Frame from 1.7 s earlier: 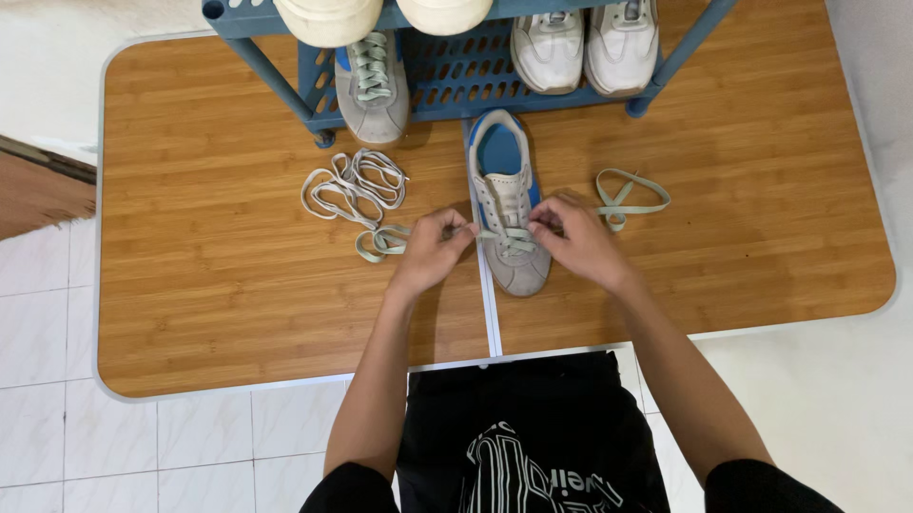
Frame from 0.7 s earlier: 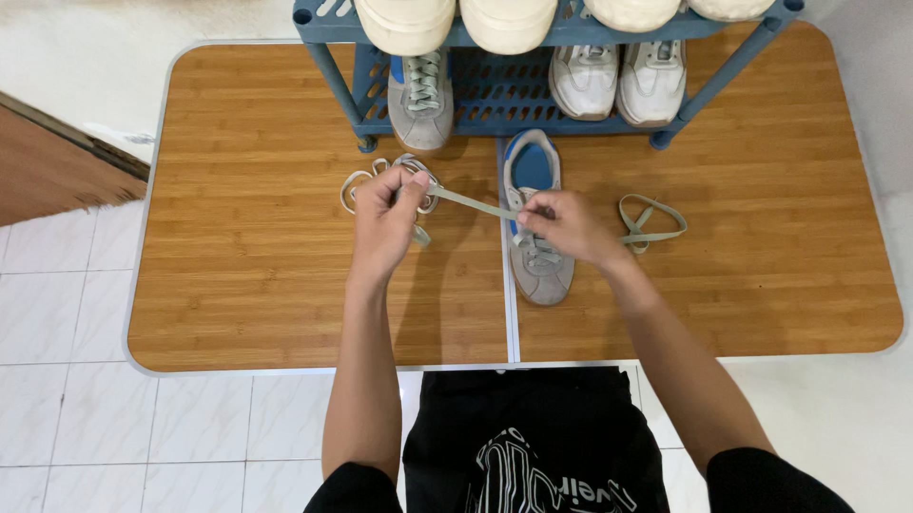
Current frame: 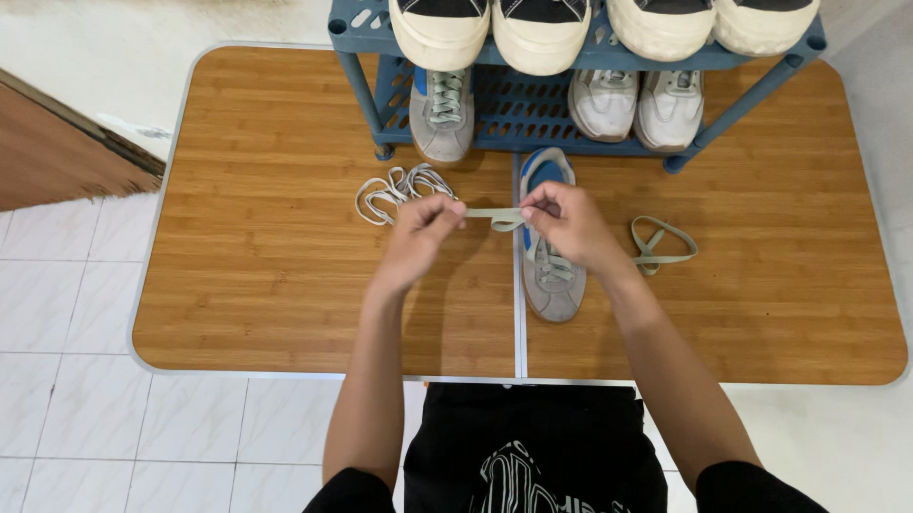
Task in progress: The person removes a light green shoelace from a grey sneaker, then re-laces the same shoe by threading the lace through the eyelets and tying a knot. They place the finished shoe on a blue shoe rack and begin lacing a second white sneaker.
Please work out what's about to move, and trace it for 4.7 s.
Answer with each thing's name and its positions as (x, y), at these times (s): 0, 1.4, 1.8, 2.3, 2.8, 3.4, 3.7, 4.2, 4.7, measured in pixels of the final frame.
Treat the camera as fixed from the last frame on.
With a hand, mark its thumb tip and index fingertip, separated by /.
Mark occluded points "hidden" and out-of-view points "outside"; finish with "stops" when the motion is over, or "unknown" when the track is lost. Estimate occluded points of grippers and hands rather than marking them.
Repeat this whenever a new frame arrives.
light green shoelace: (495, 215) (487, 227) (524, 225) (540, 245) (562, 252) (564, 252) (576, 252) (604, 244) (564, 250)
left hand: (462, 207)/(464, 224) (437, 210)/(426, 234) (509, 219)/(512, 209) (545, 244)/(542, 239) (558, 255)/(555, 245) (559, 250)/(557, 245) (553, 258)/(552, 246) (542, 263)/(543, 248) (561, 264)/(549, 254)
right hand: (524, 214)/(522, 213) (495, 223)/(497, 221) (574, 219)/(576, 214) (552, 253)/(570, 238) (568, 251)/(569, 236) (570, 247)/(566, 237) (587, 244)/(586, 242) (656, 229)/(653, 226) (568, 252)/(577, 247)

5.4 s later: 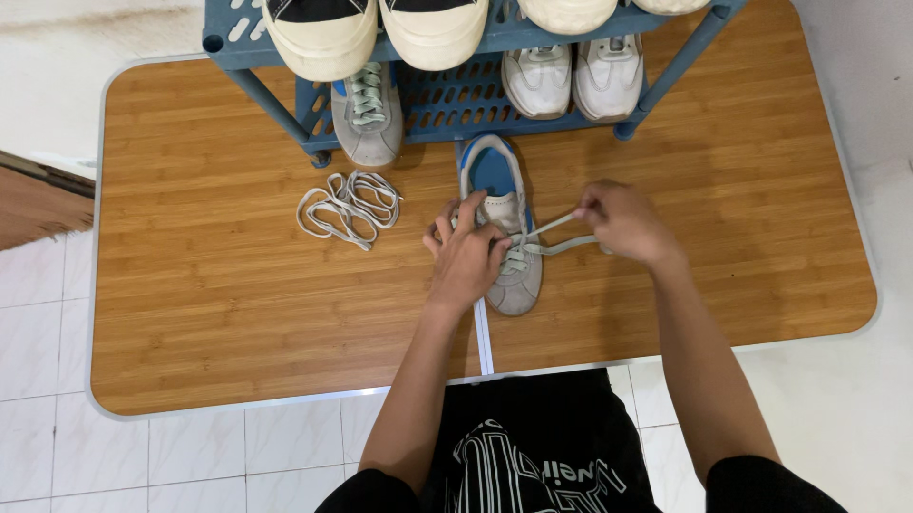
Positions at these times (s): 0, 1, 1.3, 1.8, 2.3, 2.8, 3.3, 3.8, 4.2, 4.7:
light green shoelace: (551, 229) (525, 241) (547, 229) (537, 239) (526, 241) (549, 235) (524, 239) (549, 229) (536, 237) (485, 256)
left hand: (508, 245)/(502, 248) (505, 249)/(501, 249) (506, 251)/(500, 253) (503, 248)/(496, 246) (507, 260)/(499, 239) (522, 284)/(511, 241) (486, 272)/(488, 238) (485, 275)/(485, 250) (464, 266)/(477, 244) (469, 245)/(459, 261)
right hand: (577, 213)/(582, 214) (525, 232)/(538, 233) (571, 213)/(582, 222) (552, 223)/(555, 218) (526, 242)/(536, 241) (559, 231)/(568, 224) (515, 246)/(522, 242) (578, 217)/(578, 219) (543, 235)/(546, 208) (494, 268)/(488, 250)

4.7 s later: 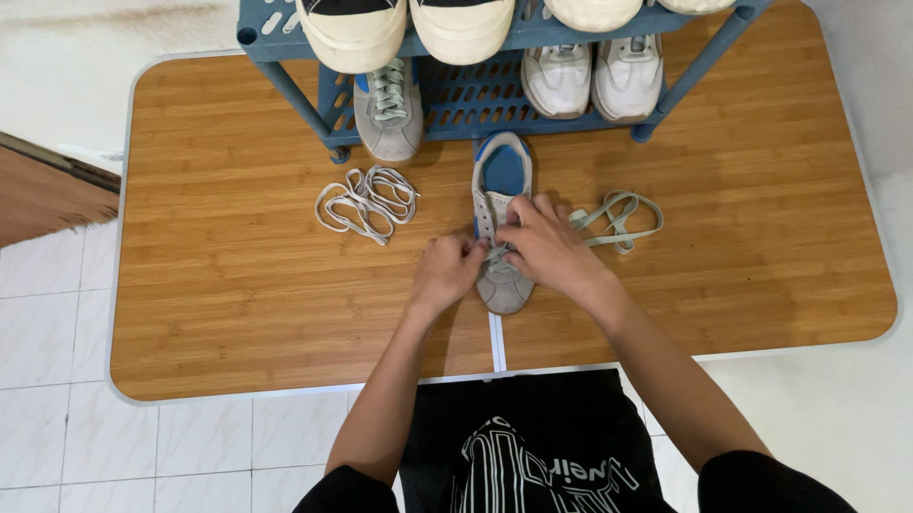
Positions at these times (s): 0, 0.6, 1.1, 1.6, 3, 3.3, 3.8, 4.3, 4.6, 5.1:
light green shoelace: (499, 254) (502, 246) (510, 237) (521, 244) (531, 241) (545, 234) (599, 220) (629, 216) (633, 221) (588, 212)
left hand: (485, 243)/(474, 258) (495, 256)/(493, 246) (499, 257)/(500, 240) (498, 266)/(502, 240) (502, 261)/(499, 238) (505, 253)/(504, 226) (591, 219)/(586, 220) (559, 209)/(559, 195) (648, 224)/(650, 212) (556, 221)/(562, 197)
right hand: (509, 265)/(503, 248) (513, 239)/(515, 244) (507, 224)/(524, 227) (529, 242)/(538, 241) (522, 260)/(540, 254) (534, 246)/(542, 253) (611, 210)/(609, 233) (700, 204)/(696, 232) (644, 220)/(622, 232) (629, 192)/(622, 213)

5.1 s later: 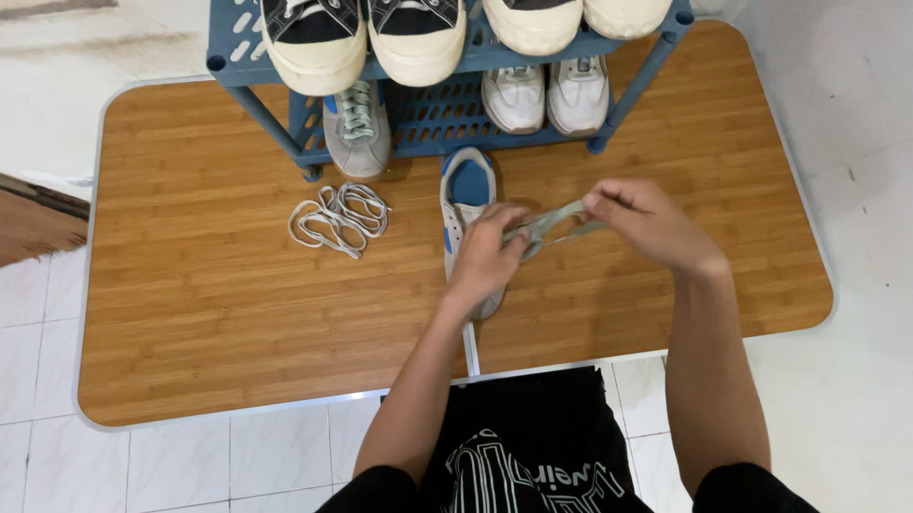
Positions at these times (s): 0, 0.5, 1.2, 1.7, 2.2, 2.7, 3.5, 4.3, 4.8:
light green shoelace: (553, 219) (537, 224) (513, 237) (488, 239) (472, 241) (469, 244) stops
left hand: (524, 229)/(529, 206) (510, 221)/(511, 227) (461, 220)/(464, 208) (447, 249)/(466, 230) (445, 252)/(446, 242) (446, 250)/(453, 238) (418, 256)/(413, 240) (448, 257)/(434, 257) (426, 252)/(421, 253)
right hand: (589, 200)/(584, 220) (567, 210)/(581, 235) (534, 206)/(537, 206) (487, 242)/(479, 235) (473, 245)/(465, 236) (466, 250)/(466, 243) (476, 257)/(472, 244) (478, 258)/(472, 244) (484, 258)/(477, 244)

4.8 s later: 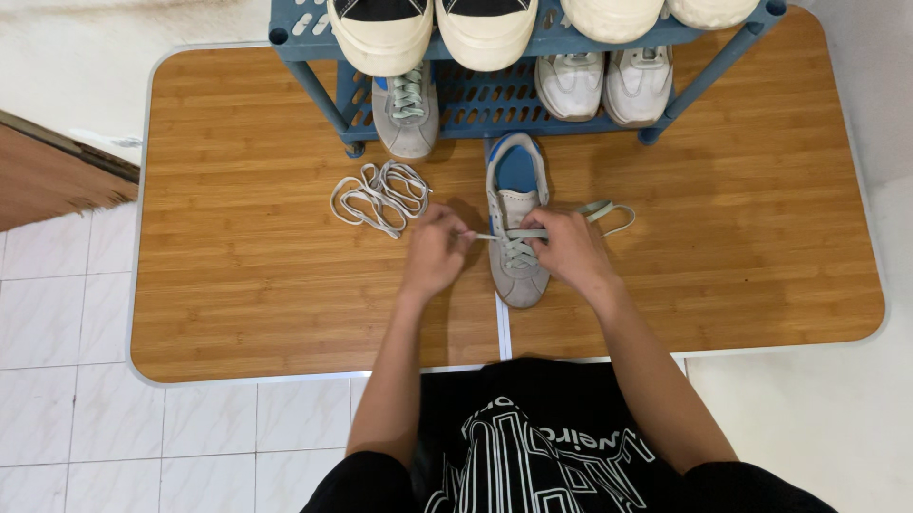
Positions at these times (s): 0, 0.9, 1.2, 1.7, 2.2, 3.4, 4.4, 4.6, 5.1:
light green shoelace: (514, 235) (522, 234) (517, 236) (495, 238) (524, 235) (519, 234) (503, 237) (494, 221) (461, 194)
left hand: (469, 235)/(465, 235) (506, 242)/(496, 241) (481, 242)/(474, 243) (432, 238)/(423, 238) (510, 243)/(501, 241) (504, 247)/(488, 248) (460, 233)/(454, 241) (489, 218)/(483, 230) (410, 185)/(421, 196)
right hand: (530, 244)/(523, 230) (530, 240)/(524, 225) (529, 244)/(527, 227) (532, 245)/(527, 227) (534, 244)/(528, 226) (532, 242)/(527, 226) (531, 250)/(531, 233) (494, 238)/(495, 212) (491, 226)/(490, 195)

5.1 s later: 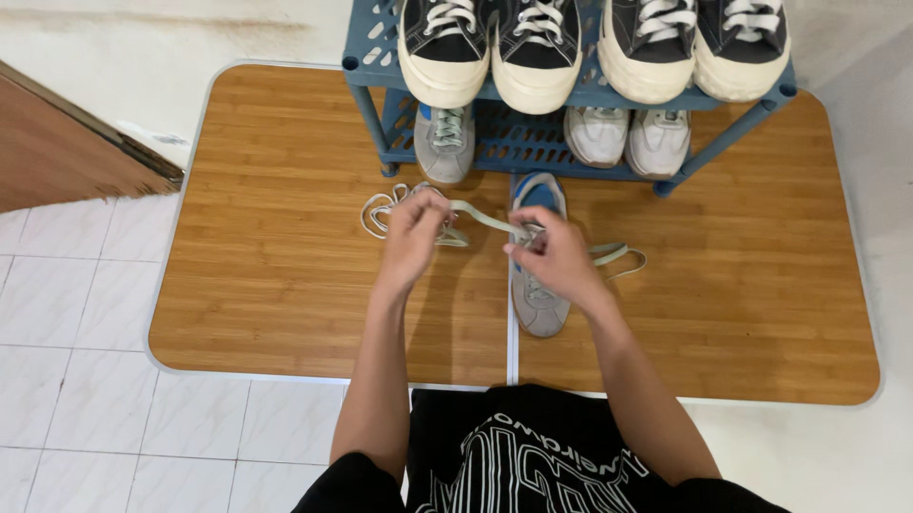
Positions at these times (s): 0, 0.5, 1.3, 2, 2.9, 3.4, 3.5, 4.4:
light green shoelace: (488, 219) (476, 226) (485, 229) (536, 220) (553, 254) (554, 254) (557, 254) (570, 257)
left hand: (443, 206)/(452, 216) (461, 225)/(458, 242) (470, 224)/(456, 246) (536, 226)/(540, 209) (544, 255)/(544, 247) (549, 256)/(548, 250) (550, 259)/(545, 249) (546, 266)/(543, 252)
right hand: (512, 253)/(514, 224) (489, 227)/(490, 220) (502, 234)/(501, 227) (572, 231)/(572, 224) (559, 257)/(562, 241) (564, 257)/(561, 245) (568, 257)/(565, 247) (588, 242)/(589, 243)

